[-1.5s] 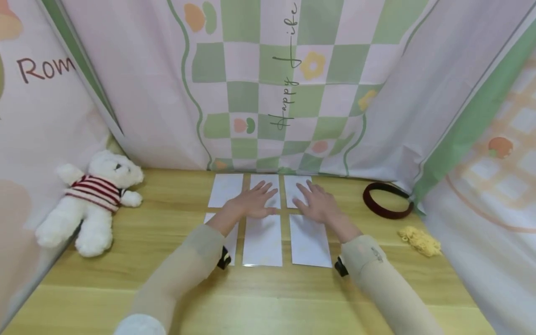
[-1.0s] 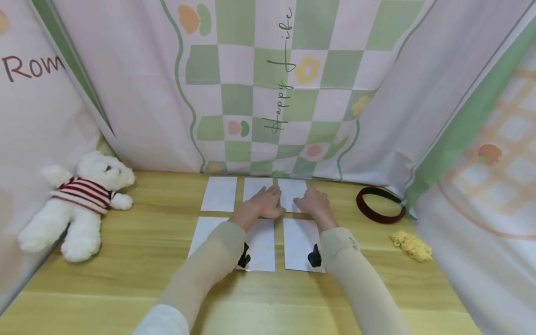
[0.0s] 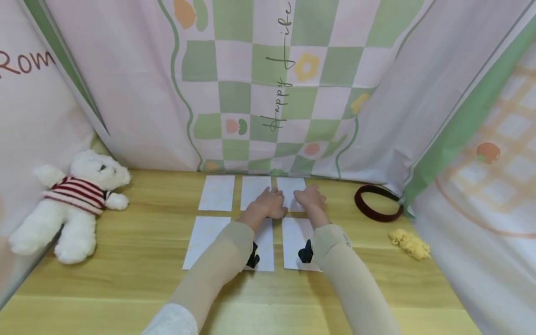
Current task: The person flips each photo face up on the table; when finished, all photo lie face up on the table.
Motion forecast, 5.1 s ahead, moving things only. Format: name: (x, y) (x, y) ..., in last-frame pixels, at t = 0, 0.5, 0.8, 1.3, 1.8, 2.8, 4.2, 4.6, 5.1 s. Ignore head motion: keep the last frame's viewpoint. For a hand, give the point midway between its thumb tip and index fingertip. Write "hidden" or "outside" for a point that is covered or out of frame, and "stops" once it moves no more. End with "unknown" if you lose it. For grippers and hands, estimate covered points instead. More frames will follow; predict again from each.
left hand: (296, 202) (296, 203) (296, 203) (296, 206) (293, 195) (295, 198) (306, 175) (304, 180) (297, 188)
right hand: (318, 190) (321, 187) (323, 186) (328, 184) (328, 187) (321, 185) (309, 176) (303, 185) (301, 195)

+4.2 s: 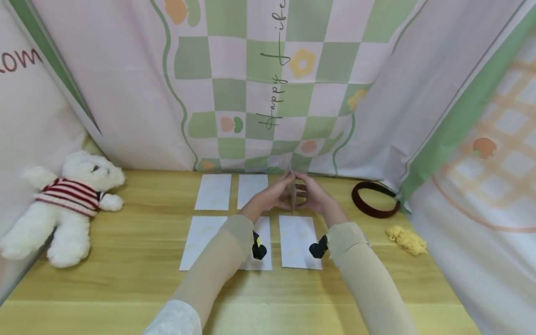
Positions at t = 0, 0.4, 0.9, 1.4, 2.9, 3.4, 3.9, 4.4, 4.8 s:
left hand: (303, 172) (301, 178) (294, 186) (292, 200) (300, 205) (302, 201) (272, 189) (255, 193) (256, 195)
right hand: (306, 174) (300, 183) (298, 193) (299, 198) (306, 201) (306, 200) (296, 183) (279, 181) (278, 181)

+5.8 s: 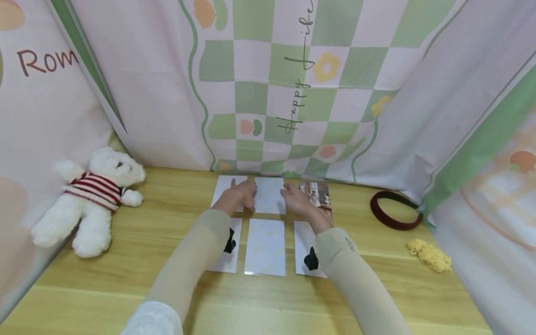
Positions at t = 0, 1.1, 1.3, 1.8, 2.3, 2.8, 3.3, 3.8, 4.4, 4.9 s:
left hand: (267, 200) (266, 201) (265, 205) (274, 198) (275, 198) (283, 177) (284, 169) (285, 169) (278, 171) (269, 178)
right hand: (294, 185) (300, 180) (303, 181) (300, 183) (300, 183) (297, 191) (287, 193) (283, 195) (284, 196) (281, 199)

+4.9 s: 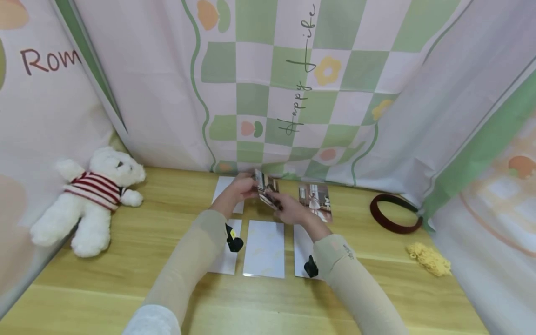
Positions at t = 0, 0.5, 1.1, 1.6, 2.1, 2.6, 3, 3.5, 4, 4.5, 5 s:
left hand: (269, 179) (268, 187) (270, 202) (272, 200) (272, 200) (275, 197) (262, 191) (228, 195) stops
right hand: (281, 201) (282, 206) (283, 208) (283, 208) (283, 206) (283, 203) (273, 198) (254, 195) (249, 195) (254, 195) (259, 197)

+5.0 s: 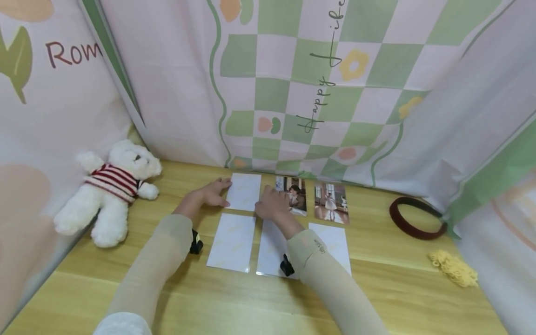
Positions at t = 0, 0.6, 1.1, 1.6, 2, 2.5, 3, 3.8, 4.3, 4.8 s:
right hand: (274, 196) (266, 191) (264, 189) (268, 187) (266, 188) (260, 189) (255, 191) (252, 196) (253, 203) (254, 205)

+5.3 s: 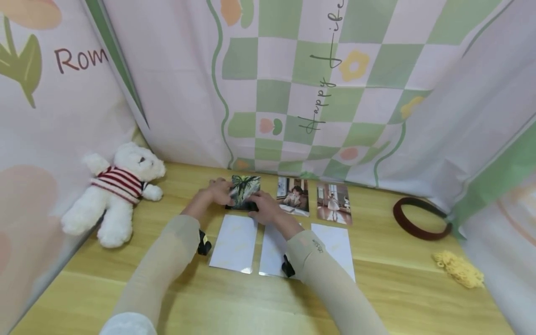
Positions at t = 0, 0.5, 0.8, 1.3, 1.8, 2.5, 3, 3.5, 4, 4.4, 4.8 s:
left hand: (246, 192) (246, 194) (246, 194) (249, 191) (276, 199) (330, 248) (326, 256) (325, 258) (326, 256) (334, 256) (337, 245)
right hand: (257, 206) (258, 206) (259, 206) (264, 197) (295, 193) (354, 230) (355, 246) (355, 246) (358, 244) (361, 240) (359, 237)

